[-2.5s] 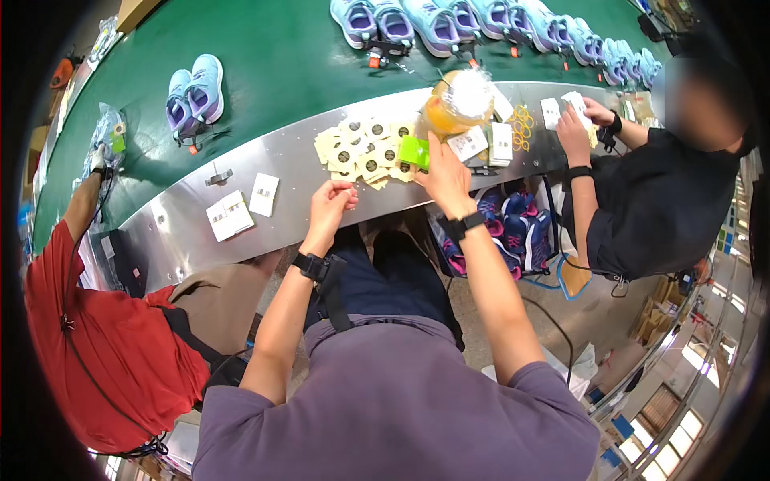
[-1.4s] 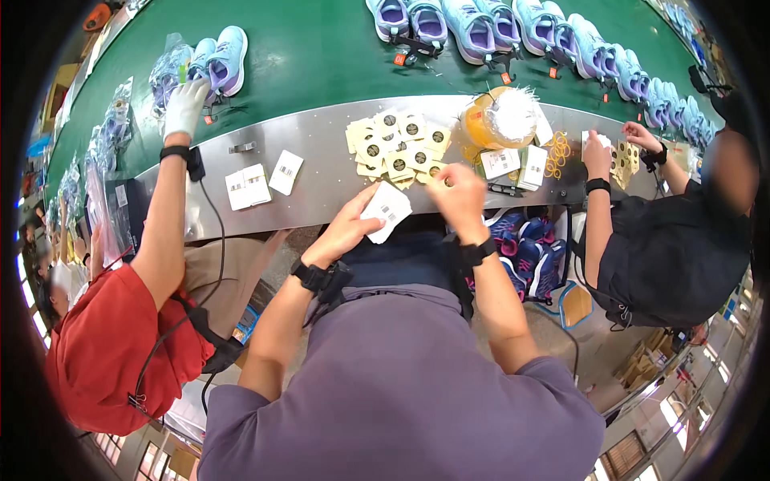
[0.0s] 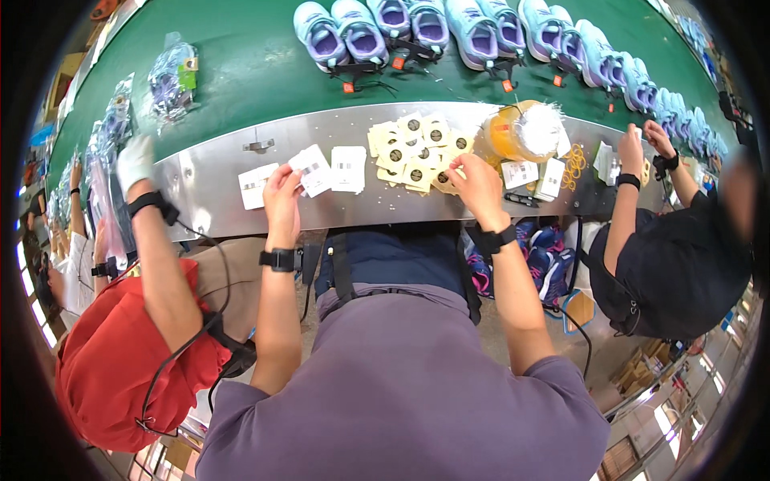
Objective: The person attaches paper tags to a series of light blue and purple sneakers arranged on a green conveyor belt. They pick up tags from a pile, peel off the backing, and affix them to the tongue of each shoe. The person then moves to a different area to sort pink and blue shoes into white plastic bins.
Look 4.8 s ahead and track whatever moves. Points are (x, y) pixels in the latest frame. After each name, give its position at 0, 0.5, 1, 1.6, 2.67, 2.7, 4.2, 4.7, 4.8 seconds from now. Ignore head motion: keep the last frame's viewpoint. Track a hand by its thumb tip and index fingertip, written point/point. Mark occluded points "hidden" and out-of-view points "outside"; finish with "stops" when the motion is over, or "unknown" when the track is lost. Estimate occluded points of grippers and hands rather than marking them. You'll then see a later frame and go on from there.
barcode tag with tan paper tag: hidden (325, 167) (414, 194) (386, 169) (408, 152) (409, 150) outside outside outside
left hand: (297, 171)/(296, 164) (322, 163)/(319, 157) (403, 189)/(404, 187) (378, 159)/(373, 145) (398, 157)/(393, 142) (399, 158)/(394, 143) (303, 20)/(302, 16) (303, 33)/(308, 31) (301, 34)/(305, 31)
right hand: (448, 175)/(456, 167) (452, 172)/(459, 170) (428, 180)/(429, 179) (409, 161)/(410, 138) (419, 159)/(425, 133) (420, 158)/(425, 133) outside (327, 13)/(327, 12) (320, 18)/(320, 18)

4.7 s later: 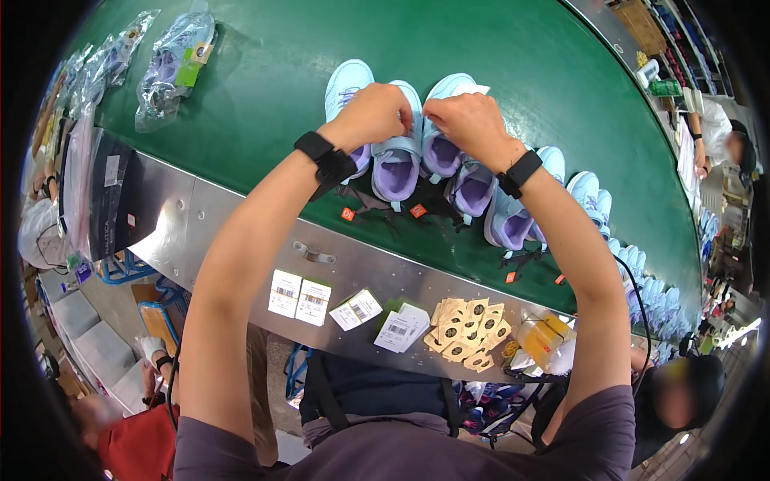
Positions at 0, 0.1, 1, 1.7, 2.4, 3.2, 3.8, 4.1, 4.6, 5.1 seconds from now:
barcode tag with tan paper tag: (474, 93) (467, 93) (397, 106) (393, 99) (345, 74) (291, 51) stops
barcode tag with tan paper tag: hidden hidden hidden hidden hidden (394, 323) (481, 360) (553, 338) (519, 322) (495, 312)
left hand: (397, 127)/(404, 127) (395, 127)/(401, 126) (354, 100)/(368, 101) (360, 102)/(357, 80) (344, 123)/(335, 100) (385, 317)/(378, 315) (484, 352)/(488, 336) (542, 350)/(552, 345) (513, 316)/(514, 296) (489, 313)/(487, 295)
right hand: (438, 117)/(437, 114) (428, 120)/(426, 119) (393, 89)/(386, 91) (367, 91)/(371, 84) (356, 104)/(361, 91) (471, 333)/(476, 332) (525, 358)/(536, 352) (572, 337)/(573, 336) (540, 337)/(547, 327) (511, 311)/(516, 315)

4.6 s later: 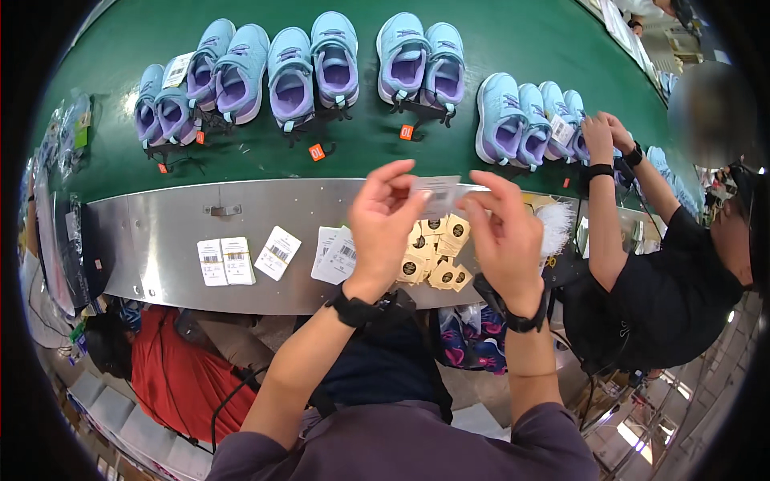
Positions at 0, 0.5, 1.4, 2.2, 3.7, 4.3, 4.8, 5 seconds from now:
barcode tag with tan paper tag: (436, 196) (394, 189) (305, 99) hidden (196, 53) (188, 60) stops
pair of light blue and purple sneakers: (313, 70) (313, 70) (313, 70) (313, 70) (313, 70) (313, 70) (254, 70) (244, 69)
pair of light blue and purple sneakers: (421, 63) (421, 63) (421, 63) (421, 63) (421, 63) (421, 63) (347, 46) (347, 52)
left hand: (427, 193)/(419, 170) (385, 193)/(374, 173) (289, 112)/(288, 103) (223, 59)/(230, 54) (179, 58)/(181, 48) (177, 65)/(171, 60) (241, 107)/(233, 86) (258, 105)/(248, 86)
right hand: (474, 206)/(473, 188) (409, 180)/(412, 179) (312, 78)/(307, 69) (238, 44)/(242, 46) (188, 42)/(194, 40) (176, 59)/(183, 47) (309, 78)/(322, 56) (307, 100)/(327, 80)

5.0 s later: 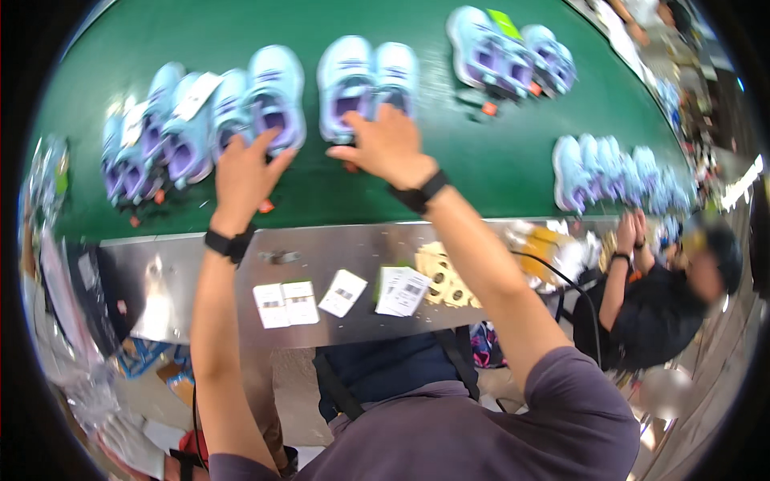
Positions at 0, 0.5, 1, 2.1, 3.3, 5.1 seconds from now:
barcode tag with tan paper tag: hidden hidden (417, 282) (536, 269) (543, 249) hidden
pair of light blue and purple sneakers: (259, 106) (446, 137) (453, 146) stops
pair of light blue and purple sneakers: (368, 89) (519, 151) (519, 157) stops
left hand: (288, 153)/(273, 132) (470, 197)/(464, 171) (416, 278)/(402, 276) (539, 264)/(540, 254) (547, 242)/(543, 232) (456, 125)/(455, 123)
right hand: (338, 146)/(354, 123) (514, 208)/(527, 189) (444, 280)/(457, 264) (572, 269)/(580, 264) (555, 240)/(568, 221) (475, 129)/(469, 124)

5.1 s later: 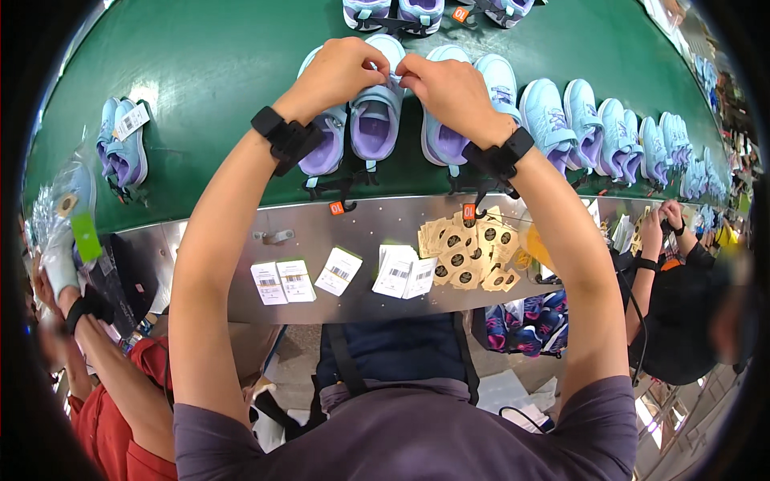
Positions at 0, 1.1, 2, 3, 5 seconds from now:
barcode tag with tan paper tag: hidden (389, 69) (354, 67) (294, 51) (294, 51)
barcode tag with tan paper tag: hidden hidden hidden (418, 261) (598, 248)
left hand: (380, 78)/(381, 75) (361, 63)/(365, 45) (344, 77)/(331, 39) (413, 257)/(412, 253) (574, 268)/(580, 266)
right hand: (409, 78)/(404, 72) (383, 58)/(382, 47) (367, 76)/(368, 67) (477, 253)/(499, 236) (606, 247)/(611, 242)

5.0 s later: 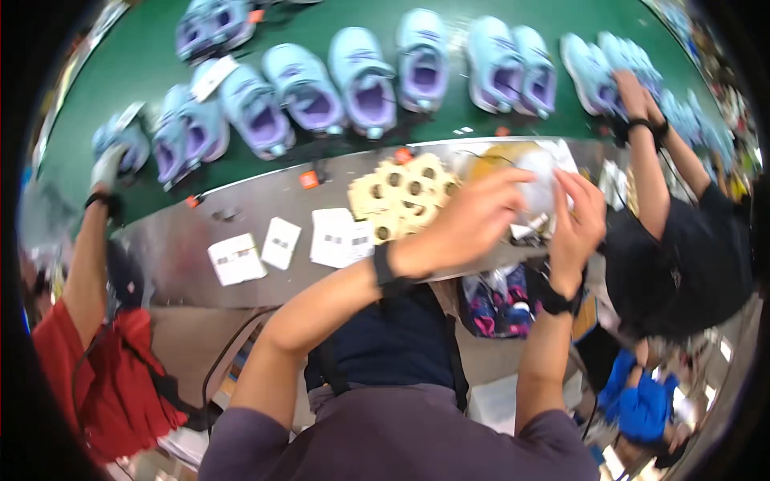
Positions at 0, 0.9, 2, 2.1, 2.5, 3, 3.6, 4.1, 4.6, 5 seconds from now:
barcode tag with tan paper tag: (537, 183) (419, 186) outside outside (296, 28) (269, 54) (255, 66) (253, 66) (239, 74) (239, 74)
left hand: (507, 216)/(514, 211) (400, 176)/(395, 158) (275, 64)/(277, 56) (274, 74)/(277, 71) (271, 74)/(273, 74) (260, 66)/(262, 58) (242, 66)/(243, 53) (240, 70)/(243, 54) (341, 190)/(320, 199) (382, 233)/(370, 232)
right hand: (557, 184)/(561, 174) (449, 187)/(444, 149) outside outside (300, 50)/(291, 51) (266, 48)/(269, 42) (250, 43)/(248, 39) (241, 48)/(242, 43) (358, 116)/(364, 108) (466, 194)/(474, 178)

